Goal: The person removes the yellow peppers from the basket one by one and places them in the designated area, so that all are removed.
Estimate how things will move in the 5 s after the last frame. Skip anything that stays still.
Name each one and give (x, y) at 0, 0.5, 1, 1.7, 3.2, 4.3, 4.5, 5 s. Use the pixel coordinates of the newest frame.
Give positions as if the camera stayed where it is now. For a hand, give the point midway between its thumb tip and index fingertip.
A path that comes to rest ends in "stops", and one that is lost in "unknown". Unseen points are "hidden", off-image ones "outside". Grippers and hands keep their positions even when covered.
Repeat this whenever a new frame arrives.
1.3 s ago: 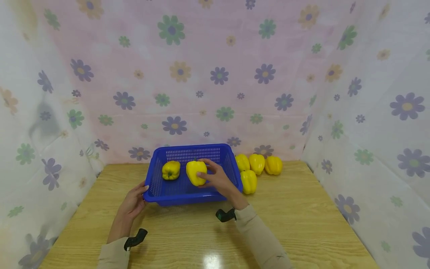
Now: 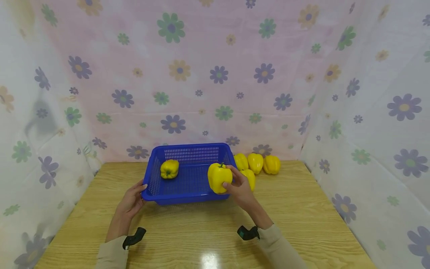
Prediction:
yellow bell pepper: (220, 178) (232, 186) (252, 191) (271, 180) (262, 180) stops
right hand: (228, 175) (241, 184) (261, 187) (281, 177) (270, 175) (251, 163) (239, 163) (210, 162)

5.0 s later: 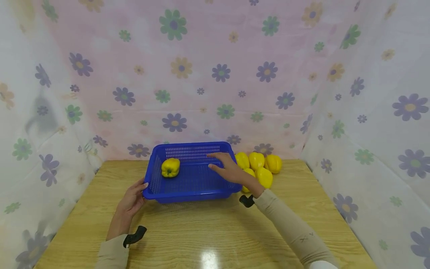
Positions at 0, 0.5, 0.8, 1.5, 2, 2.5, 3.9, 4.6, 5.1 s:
yellow bell pepper: (171, 168) (171, 168) (171, 168) (171, 168) (171, 168) (171, 168) (183, 168) (191, 168) (191, 171)
right hand: (212, 161) (197, 159) (194, 156) (191, 155) (183, 156) (177, 162) (184, 162) (191, 165) (191, 167)

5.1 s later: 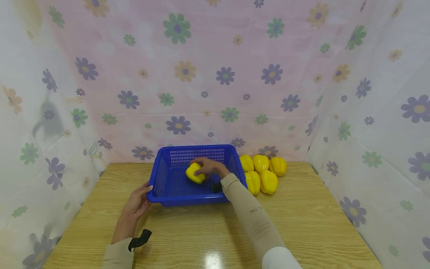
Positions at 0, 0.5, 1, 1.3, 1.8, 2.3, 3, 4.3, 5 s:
yellow bell pepper: (196, 173) (197, 170) (197, 164) (197, 163) (198, 166) (203, 172) (215, 182) (254, 194) (280, 196)
right hand: (196, 170) (197, 167) (198, 159) (199, 158) (201, 159) (208, 166) (221, 176) (264, 189) (290, 191)

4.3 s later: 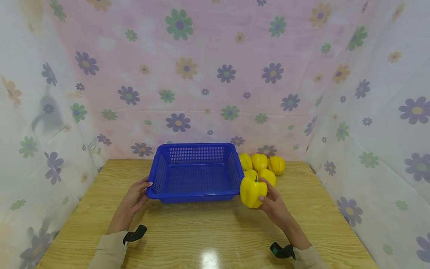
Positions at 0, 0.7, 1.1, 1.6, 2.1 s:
yellow bell pepper: (253, 192) (278, 194) (287, 192) (287, 187) (285, 183)
right hand: (263, 187) (288, 189) (296, 189) (296, 182) (291, 177)

